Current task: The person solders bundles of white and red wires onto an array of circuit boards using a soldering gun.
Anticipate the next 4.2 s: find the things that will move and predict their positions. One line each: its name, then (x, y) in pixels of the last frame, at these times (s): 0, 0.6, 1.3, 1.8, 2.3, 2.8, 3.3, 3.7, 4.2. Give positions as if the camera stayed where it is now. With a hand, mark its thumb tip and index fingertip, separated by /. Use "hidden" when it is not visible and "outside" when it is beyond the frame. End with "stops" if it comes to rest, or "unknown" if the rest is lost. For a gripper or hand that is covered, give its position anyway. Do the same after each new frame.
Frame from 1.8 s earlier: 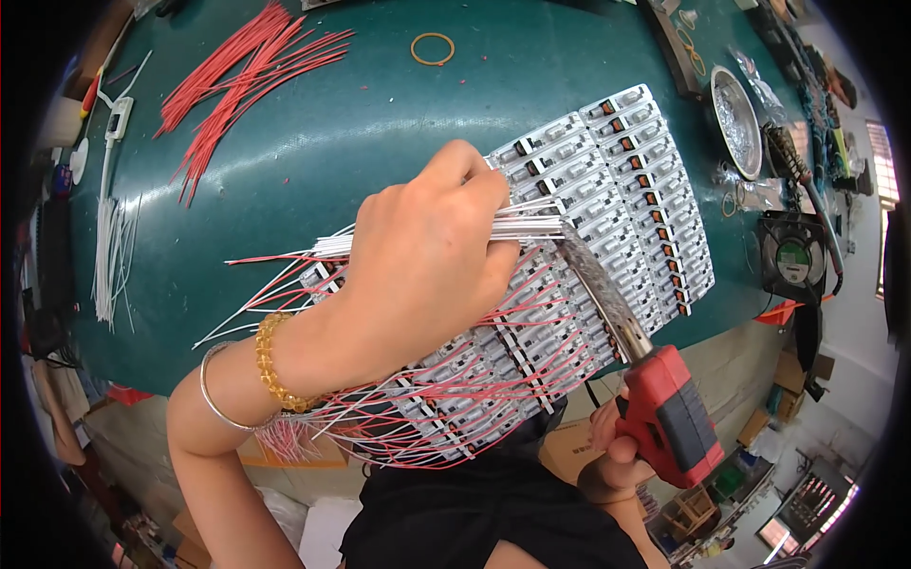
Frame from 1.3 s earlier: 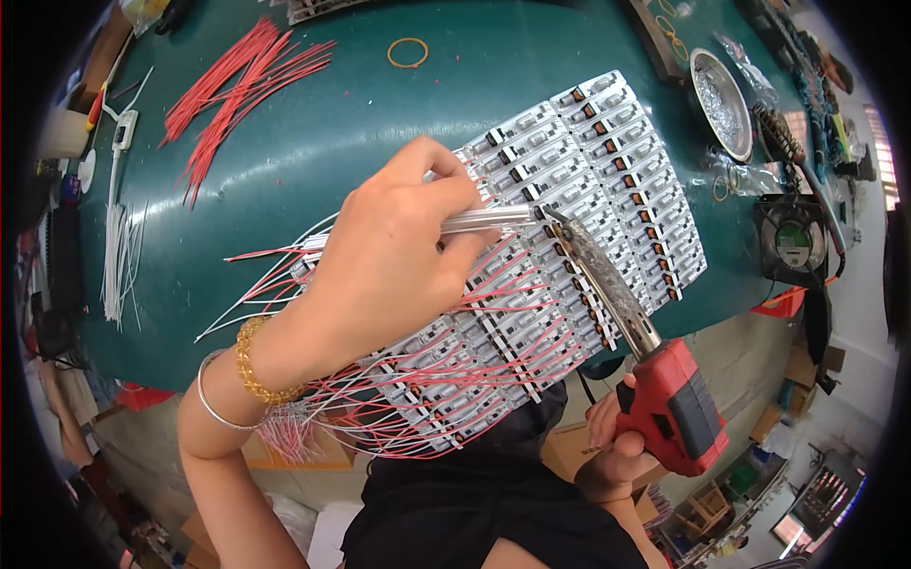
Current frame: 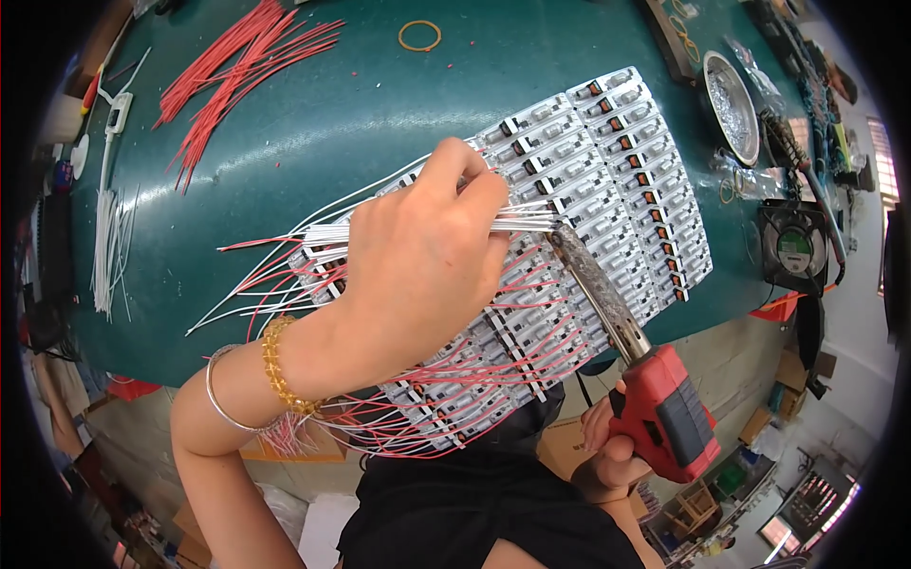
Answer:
red soldering gun: (646, 371) (649, 377) (652, 383) (656, 377) (638, 348) (643, 350) (669, 375) (677, 384) (674, 398)
bundle of white wires: (433, 230) (437, 244) (436, 243) (413, 237) (433, 218) (435, 227) (439, 222) (422, 222) (446, 260)
left hand: (496, 228)/(485, 213) (493, 247)/(489, 229) (499, 245)/(492, 227) (440, 206)/(462, 180) (489, 215)/(482, 206) (499, 225)/(494, 213) (495, 226)/(490, 209) (475, 210)/(482, 196) (509, 249)/(494, 244)
right hand: (593, 453)/(617, 376) (618, 449)/(603, 408) (597, 433)/(600, 402) (634, 453)/(625, 377) (599, 441)/(618, 362) (608, 441)/(621, 374) (626, 462)/(634, 376) (643, 468)/(641, 373) (642, 476)/(639, 386)

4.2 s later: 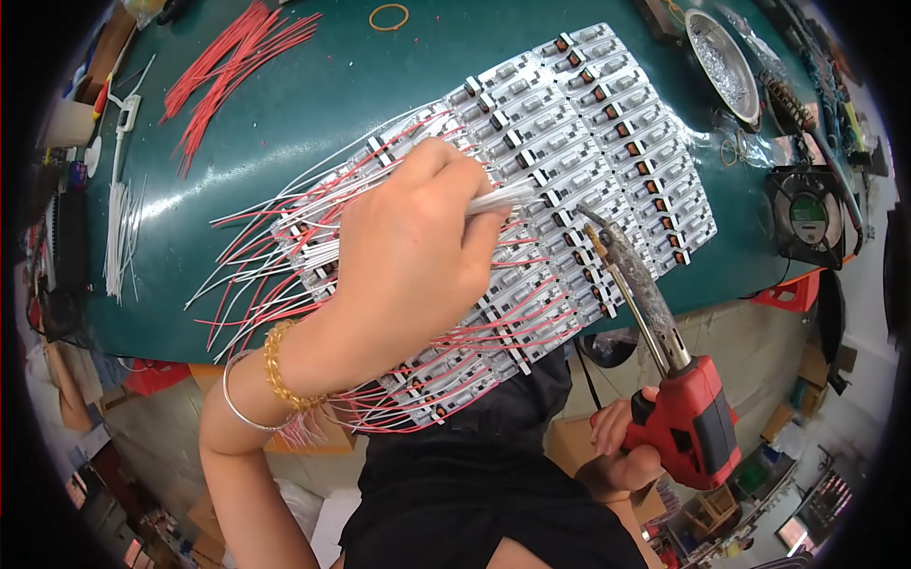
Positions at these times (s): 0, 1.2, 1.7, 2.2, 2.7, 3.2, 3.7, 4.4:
red soldering gun: (680, 378) (674, 384) (644, 386) (657, 395) (662, 401) (638, 401) (639, 398) (661, 413)
bundle of white wires: (423, 225) (438, 238) (440, 250) (444, 249) (448, 260) (453, 269) (450, 264) (460, 279)
left hand: (488, 213)/(470, 207) (485, 228)/(484, 214) (494, 239)/(491, 232) (492, 244)/(491, 231) (508, 251)/(505, 238) (502, 262)/(504, 248) (502, 256)/(504, 243) (519, 274)/(517, 258)
right hand: (644, 467)/(644, 367) (635, 464)/(635, 378) (585, 440)/(599, 430) (599, 431)/(603, 425) (632, 449)/(629, 407) (587, 445)/(593, 438) (590, 440)/(589, 433) (626, 454)/(624, 416)

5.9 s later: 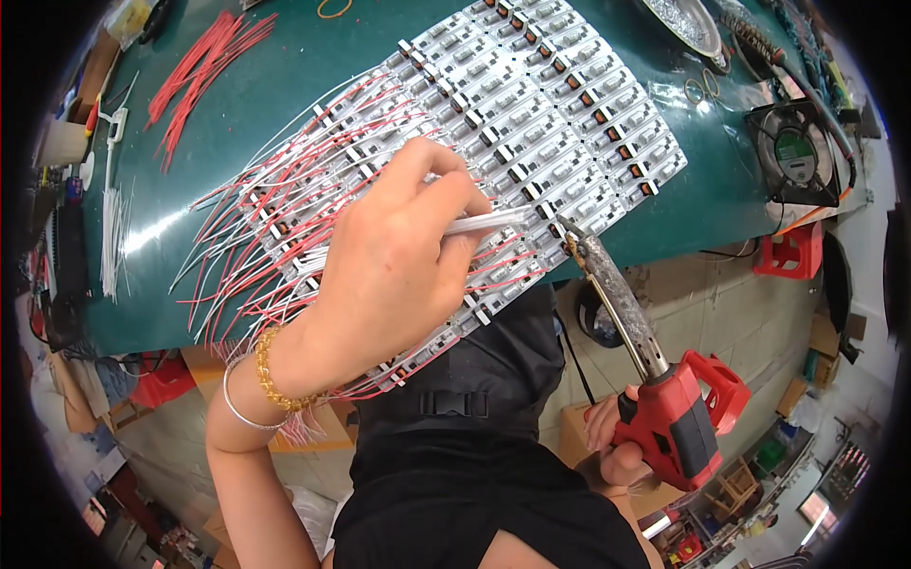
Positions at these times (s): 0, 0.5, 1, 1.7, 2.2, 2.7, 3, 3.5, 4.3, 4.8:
red soldering gun: (660, 384) (631, 359) (659, 371) (651, 376) (646, 379) (657, 393) (649, 389) (659, 394) (635, 399) (640, 397)
bundle of white wires: (420, 239) (423, 243) (427, 242) (402, 245) (442, 257) (448, 258) (444, 257) (433, 283) (452, 280) (452, 279)
left hand: (478, 238)/(472, 217) (463, 231)/(462, 207) (468, 232)/(467, 208) (452, 189)/(432, 207) (486, 247)/(472, 237) (491, 255)/(475, 239) (486, 255)/(472, 242) (482, 255)/(471, 254) (496, 272)/(493, 252) (496, 270)/(490, 252)
right hand: (633, 460)/(626, 379) (578, 405)/(582, 390) (629, 450)/(623, 365) unknown

